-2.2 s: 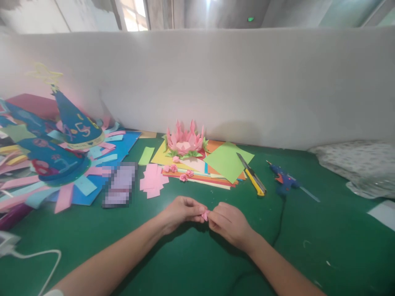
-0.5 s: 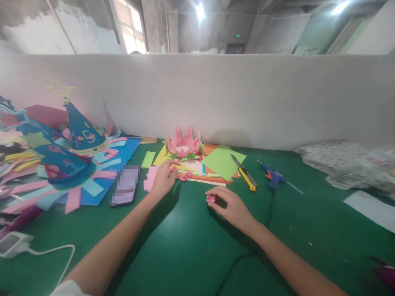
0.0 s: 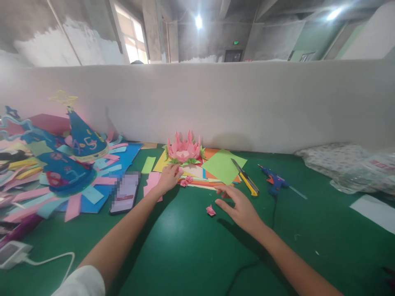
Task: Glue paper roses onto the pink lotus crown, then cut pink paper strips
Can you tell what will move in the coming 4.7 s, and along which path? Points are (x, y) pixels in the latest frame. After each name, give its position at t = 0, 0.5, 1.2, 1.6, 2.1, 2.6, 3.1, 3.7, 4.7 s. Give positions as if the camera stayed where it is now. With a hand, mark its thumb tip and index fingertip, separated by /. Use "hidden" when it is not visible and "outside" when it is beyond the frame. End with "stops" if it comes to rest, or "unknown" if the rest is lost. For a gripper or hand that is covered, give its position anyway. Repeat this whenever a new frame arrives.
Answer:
pink paper lotus crown: (184, 150) (184, 150) (183, 151) (183, 164) (185, 167) (182, 167) (191, 172) (193, 171) (189, 172)
blue hot glue gun: (275, 180) (275, 180) (275, 180) (275, 180) (275, 179) (264, 182) (245, 187) (225, 203) (221, 205)
pink paper rose: hidden (210, 200) (216, 206) stops
bunch of pink paper roses: (183, 181) (204, 213) (216, 239) stops
left hand: (181, 171)/(182, 167) (207, 197)/(213, 203) (200, 189)/(196, 183) (194, 176)/(192, 176) (195, 182)/(192, 178) (188, 178)/(187, 178) (197, 185)/(190, 181) (199, 187)/(193, 181) (198, 190)/(193, 189)
right hand: (217, 200)/(214, 189) (214, 174)/(212, 172) (197, 155)/(192, 149) (210, 166)/(209, 151) (268, 182)/(279, 189) unknown

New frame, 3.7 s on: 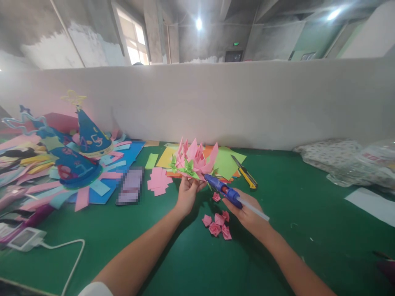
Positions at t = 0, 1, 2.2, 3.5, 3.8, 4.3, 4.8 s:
pink paper lotus crown: (195, 162) (192, 163) (191, 165) (190, 164) (190, 164) (191, 165) (188, 165)
blue hot glue gun: (225, 191) (220, 193) (222, 198) (222, 197) (224, 199) (220, 200) (244, 175)
left hand: (201, 178)/(195, 173) (199, 180)/(194, 180) (196, 183)/(193, 181) (195, 182)/(194, 179) (195, 182)/(193, 181) (198, 183)/(195, 182) (192, 180)/(189, 181)
right hand: (224, 198)/(222, 195) (222, 202)/(226, 205) (227, 207)/(228, 208) (227, 206)/(221, 197) (227, 207)/(222, 197) (228, 208)/(221, 199) (241, 184)/(246, 183)

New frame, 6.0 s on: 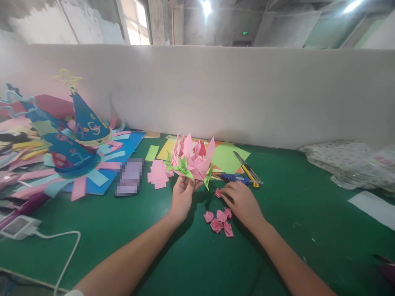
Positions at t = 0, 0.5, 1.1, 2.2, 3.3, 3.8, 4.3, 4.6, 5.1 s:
pink paper rose: (218, 193) (223, 178) (198, 175) (200, 177) (196, 174) stops
left hand: (196, 177)/(193, 173) (198, 178)/(196, 175) (202, 181)/(198, 173) (202, 183)/(199, 176) (202, 179)/(199, 174) (203, 181)/(199, 176) (203, 182)/(200, 177) (204, 183)/(202, 178) (205, 183)/(203, 178)
right hand: (222, 192)/(219, 194) (231, 183)/(227, 183) (205, 184)/(209, 185) (208, 183)/(213, 187) (208, 180)/(202, 179) (205, 177)/(204, 179) (202, 177)/(200, 180) stops

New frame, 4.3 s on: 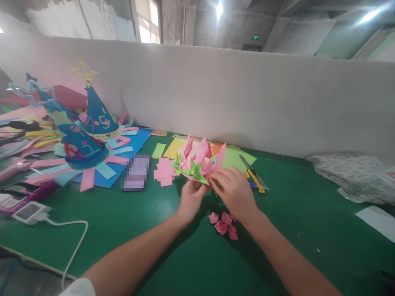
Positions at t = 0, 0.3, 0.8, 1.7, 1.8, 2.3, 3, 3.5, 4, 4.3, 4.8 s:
pink paper lotus crown: (199, 161) (200, 162) (200, 161) (199, 161) (199, 161) (187, 161) (198, 159) stops
blue hot glue gun: (252, 185) (252, 185) (252, 185) hidden hidden hidden (245, 187) (253, 178) (252, 183) (242, 186) (239, 190)
pink paper rose: (207, 175) (208, 176) (208, 176) (208, 174) (209, 174) (191, 173) hidden hidden hidden hidden hidden
left hand: (212, 183)/(208, 177) (213, 184)/(210, 179) (214, 185)/(212, 179) (216, 185)/(212, 177) (216, 186)/(209, 176) (209, 181)/(198, 168) (203, 175)/(201, 172) (206, 177)/(200, 173) (208, 179)/(203, 176) stops
right hand: (212, 178)/(209, 181) (212, 179)/(209, 182) (213, 178)/(209, 184) (212, 176)/(209, 179) (216, 176)/(210, 175) (223, 181)/(222, 169) (247, 194)/(257, 198) (257, 191)/(258, 189) (243, 195)/(246, 207) (233, 195)/(232, 206) (232, 198)/(237, 212)

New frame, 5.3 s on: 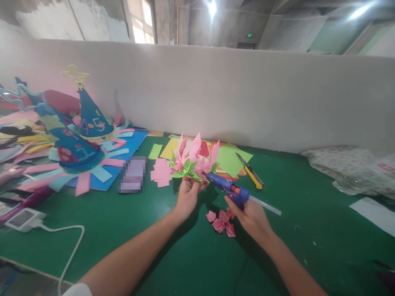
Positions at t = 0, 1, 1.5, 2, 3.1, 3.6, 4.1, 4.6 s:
blue hot glue gun: (230, 189) (234, 192) (231, 192) (220, 198) (248, 184) (250, 192) stops
left hand: (205, 178)/(198, 177) (206, 179)/(204, 177) (205, 179)/(203, 179) (200, 184)/(202, 187) (199, 175)/(196, 172) stops
right hand: (227, 197)/(227, 201) (230, 198)/(231, 201) (230, 199)/(227, 193) (229, 206)/(223, 196) (245, 189)/(250, 192) (234, 204)/(233, 209) (235, 211)/(230, 217) (232, 207)/(231, 212)

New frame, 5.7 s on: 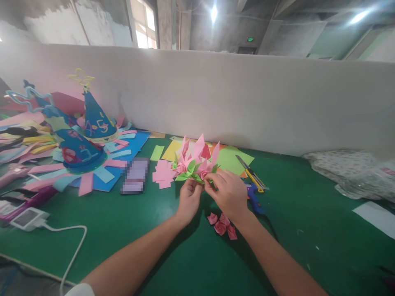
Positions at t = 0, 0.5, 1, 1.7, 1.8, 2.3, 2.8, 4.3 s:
left hand: (205, 182)/(203, 183) (205, 181)/(204, 180) (204, 182)/(205, 180) (203, 184)/(205, 186) (203, 184)/(205, 187) (204, 184)/(205, 187) (204, 184)/(205, 187) (204, 179)/(198, 167)

